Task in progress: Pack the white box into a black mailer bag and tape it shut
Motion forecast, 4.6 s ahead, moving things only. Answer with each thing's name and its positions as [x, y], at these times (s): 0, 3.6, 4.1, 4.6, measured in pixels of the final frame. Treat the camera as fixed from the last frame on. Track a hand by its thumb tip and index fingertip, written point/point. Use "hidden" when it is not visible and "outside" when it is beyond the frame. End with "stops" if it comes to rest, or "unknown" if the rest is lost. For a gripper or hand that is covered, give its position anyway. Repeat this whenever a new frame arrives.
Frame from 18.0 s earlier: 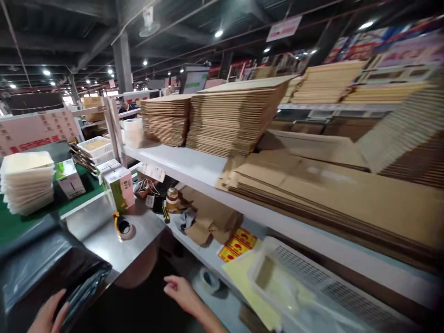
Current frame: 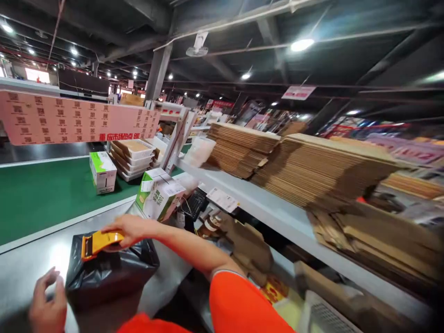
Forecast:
black mailer bag package: [112, 266] [117, 307] [113, 315] [113, 315]
yellow tape dispenser with tape roll: [102, 244] outside outside outside
right hand: [117, 247]/[100, 233] outside outside outside

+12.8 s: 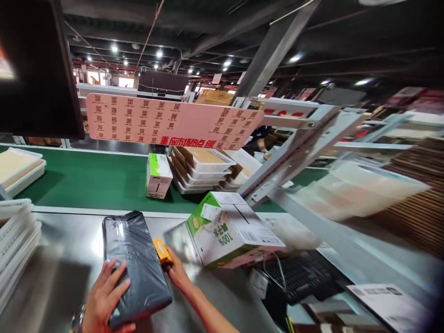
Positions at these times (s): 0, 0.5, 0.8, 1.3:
black mailer bag package: [135, 264] [127, 236] [116, 229] [118, 272]
yellow tape dispenser with tape roll: [162, 253] [146, 209] [164, 251] [159, 283]
left hand: [128, 319]/[129, 280] [119, 202]/[115, 195] [86, 206]/[83, 217] [87, 330]/outside
right hand: [160, 258]/[157, 248] [150, 217]/[144, 203] [171, 253]/[158, 240] [162, 293]/[156, 274]

